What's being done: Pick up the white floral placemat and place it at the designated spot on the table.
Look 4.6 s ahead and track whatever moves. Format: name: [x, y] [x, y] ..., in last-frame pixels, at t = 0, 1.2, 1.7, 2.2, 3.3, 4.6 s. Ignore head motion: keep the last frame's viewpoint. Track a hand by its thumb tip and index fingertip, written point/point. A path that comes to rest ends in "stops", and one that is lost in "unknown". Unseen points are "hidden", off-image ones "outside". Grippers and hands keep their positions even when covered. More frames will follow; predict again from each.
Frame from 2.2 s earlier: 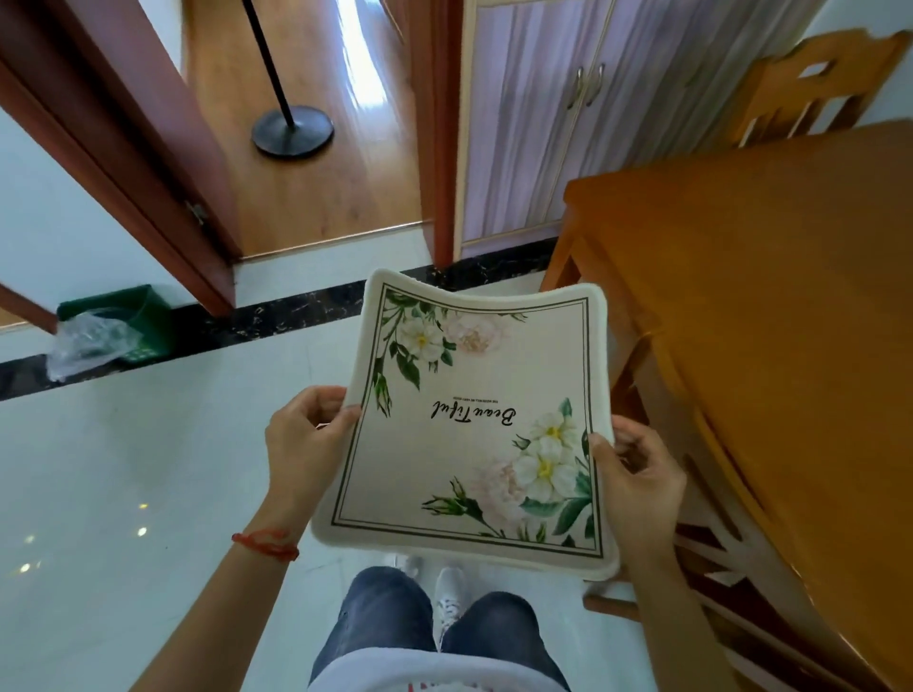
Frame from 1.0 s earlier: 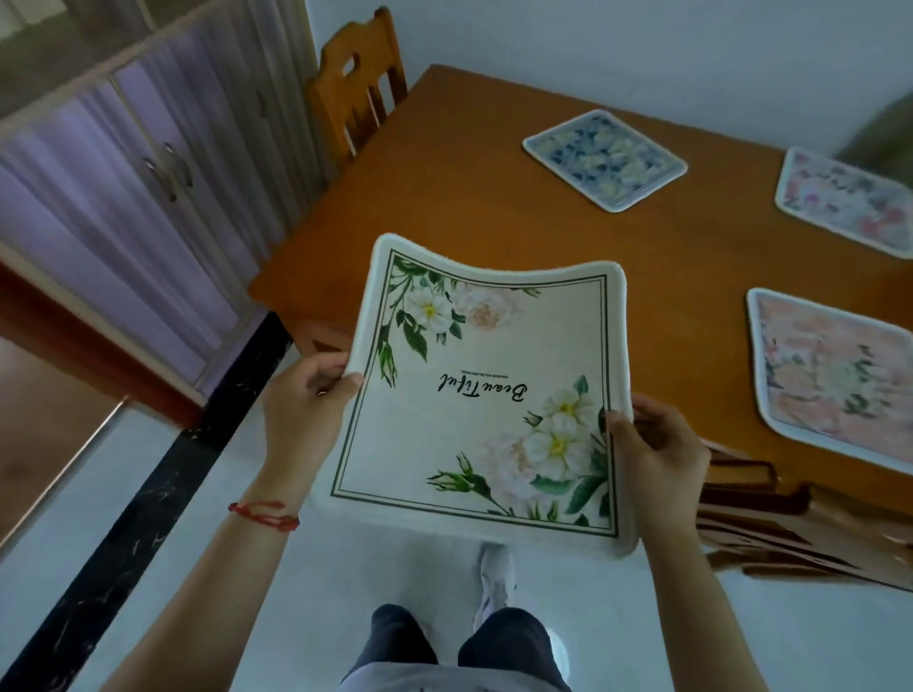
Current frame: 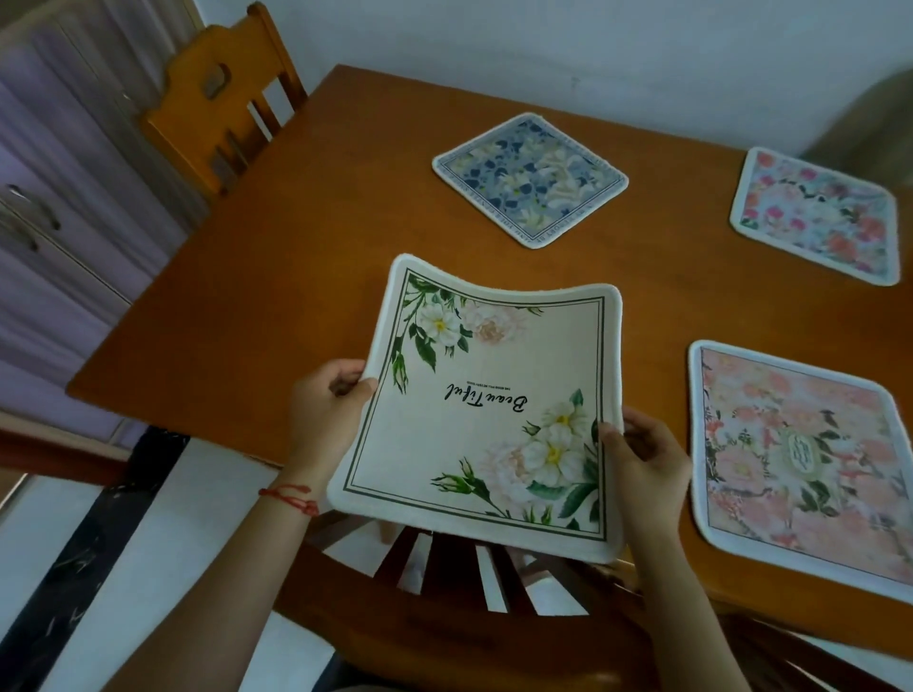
white floral placemat with Beautiful lettering: [485, 404] [485, 376] [486, 365] [487, 362] [499, 368] [505, 369]
left hand: [374, 378]/[376, 363] [397, 363]/[389, 337] [399, 388]/[388, 361] [398, 388]/[390, 366] [427, 315]/[430, 289] [415, 380]/[409, 349]
right hand: [605, 421]/[614, 406] [580, 407]/[583, 397] [576, 364]/[591, 350] [584, 353]/[596, 341] [582, 433]/[602, 423] [599, 353]/[612, 343]

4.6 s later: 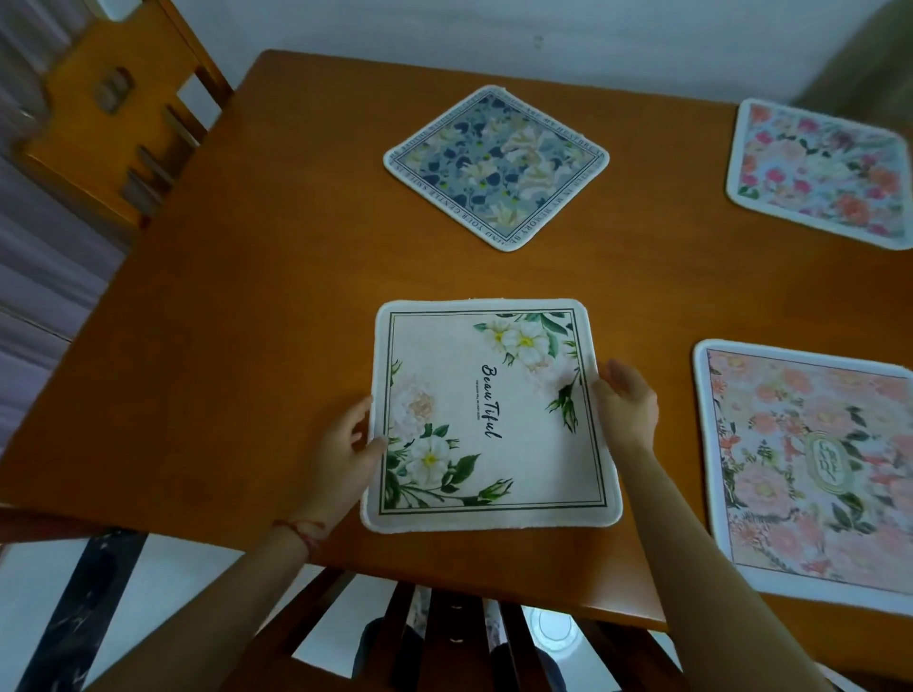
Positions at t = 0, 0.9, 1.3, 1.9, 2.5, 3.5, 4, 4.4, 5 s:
left hand: [385, 434]/[376, 395] [464, 325]/[471, 296] [428, 337]/[435, 307] [385, 380]/[387, 350] [387, 386]/[380, 353] [388, 402]/[383, 368] [388, 399]/[383, 367] [392, 407]/[390, 373] [392, 410]/[393, 379]
right hand: [594, 377]/[607, 360] [607, 505]/[621, 495] [602, 489]/[625, 469] [604, 401]/[619, 375] [591, 433]/[578, 421] [593, 413]/[581, 391] [595, 417]/[580, 399] [600, 423]/[585, 403] [601, 422]/[592, 396]

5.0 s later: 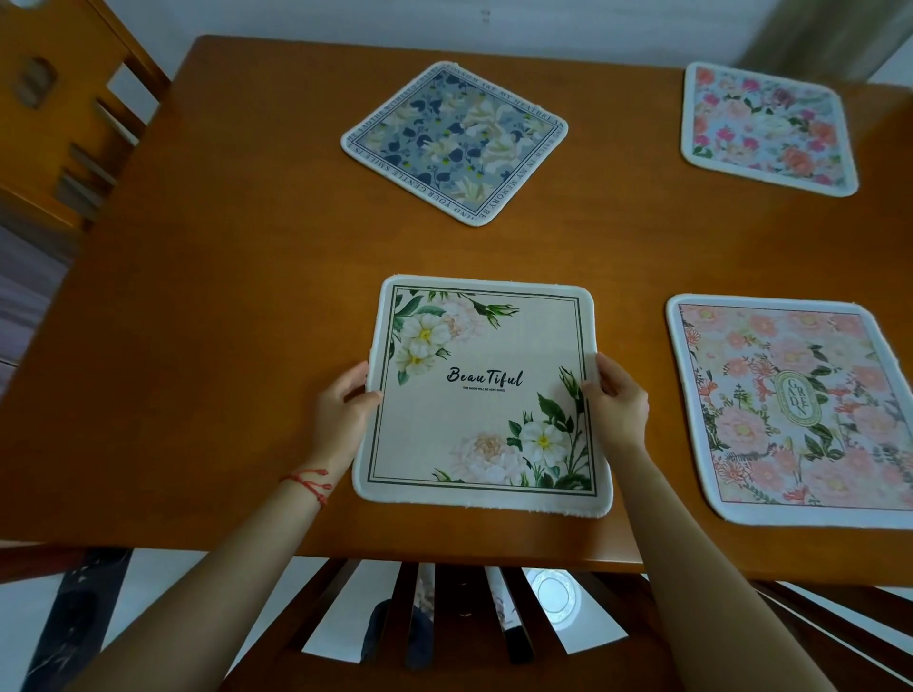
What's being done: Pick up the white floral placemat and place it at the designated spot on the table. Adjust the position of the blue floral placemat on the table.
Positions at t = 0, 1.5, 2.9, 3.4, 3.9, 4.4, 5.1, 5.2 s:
left hand: [380, 392]/[377, 361] [227, 529]/[189, 486] outside outside outside outside outside outside
right hand: [588, 382]/[577, 358] [388, 466]/[397, 411] outside outside outside outside outside outside

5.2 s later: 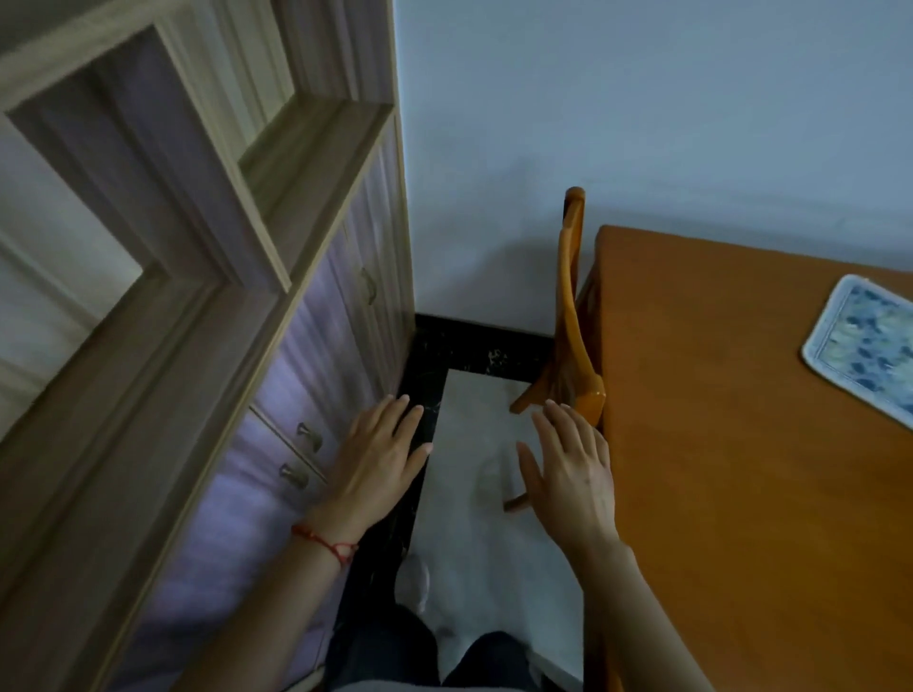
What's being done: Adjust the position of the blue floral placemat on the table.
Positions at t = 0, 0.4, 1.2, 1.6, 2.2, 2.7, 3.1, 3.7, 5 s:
blue floral placemat with lettered border: [873, 347] [873, 347] [873, 347] [873, 347] [873, 347] [873, 347] [895, 363] [896, 366] [823, 383]
left hand: [431, 431]/[412, 418] [465, 332]/[452, 323] [648, 256]/[624, 262] [706, 280]/[701, 276] [781, 292]/[784, 290] [809, 326]/[799, 329] [811, 335]/[801, 336] [806, 345]/[808, 346] [764, 312]/[768, 310]
right hand: [525, 444]/[539, 421] [549, 349]/[565, 338] [701, 310]/[720, 308] [762, 330]/[784, 338] [814, 348]/[831, 364] [834, 369]/[830, 387] [831, 374]/[826, 378] [826, 368]/[832, 368] [787, 423]/[798, 430]

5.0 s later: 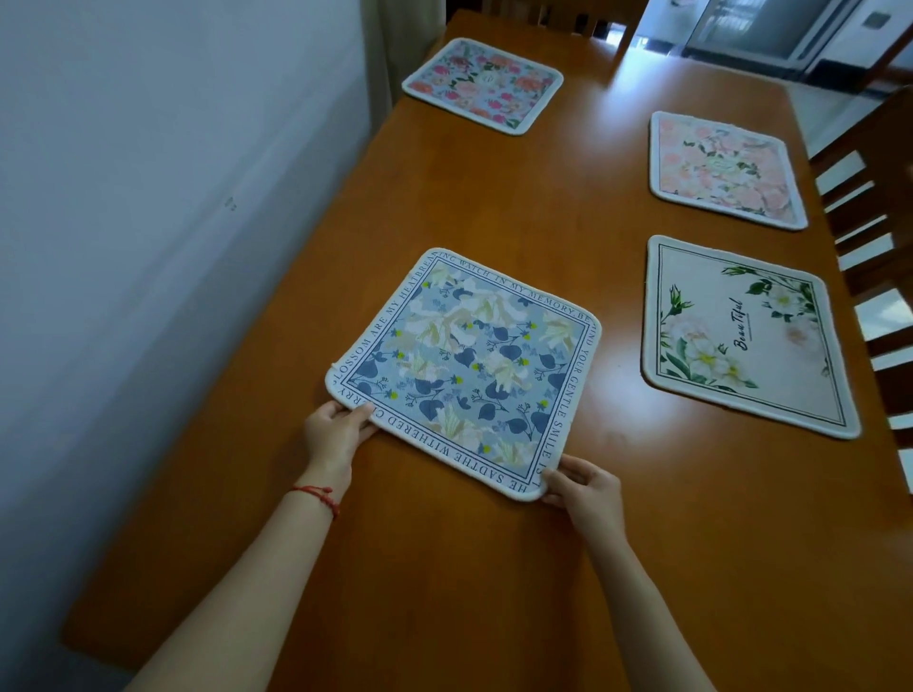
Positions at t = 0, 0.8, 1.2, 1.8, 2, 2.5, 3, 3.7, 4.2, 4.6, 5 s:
blue floral placemat with lettered border: [466, 365] [455, 414] [455, 415] [454, 413] [452, 422] [436, 470] [431, 510] [424, 501] stops
left hand: [372, 407]/[370, 399] [364, 499]/[355, 484] [332, 465]/[328, 461] [350, 389]/[347, 384] [347, 397]/[344, 392] [319, 453]/[319, 445] [306, 492]/[307, 480] [301, 480]/[301, 470] [302, 482]/[300, 465] [373, 496]/[378, 468] [556, 600]/[556, 560]
right hand: [543, 471]/[544, 453] [563, 513]/[562, 493] [566, 500]/[567, 487] [571, 441]/[573, 435] [569, 453]/[568, 448] [556, 515]/[561, 506] [558, 564]/[561, 555] [552, 551]/[556, 544] [554, 560]/[559, 549] [600, 613]/[608, 584] outside

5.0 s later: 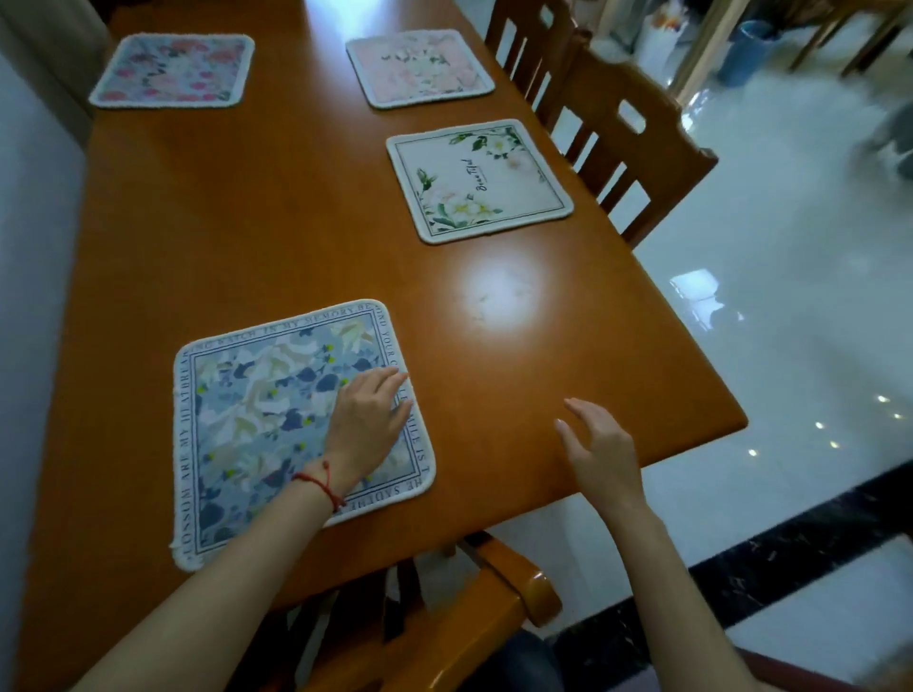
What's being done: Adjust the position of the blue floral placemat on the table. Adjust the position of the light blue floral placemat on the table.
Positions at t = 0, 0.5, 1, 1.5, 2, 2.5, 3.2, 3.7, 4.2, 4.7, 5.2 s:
left hand: [408, 400]/[402, 380] [647, 430]/[635, 400] [828, 461]/[785, 434] outside/[886, 406] outside/[910, 327] outside/[882, 229] [760, 95]/[719, 125] [687, 31]/[658, 61] [614, 1]/[596, 7] outside outside
right hand: [556, 422]/[566, 398] [788, 516]/[801, 498] outside outside outside outside [828, 99]/[816, 106] [745, 32]/[734, 51] outside outside outside

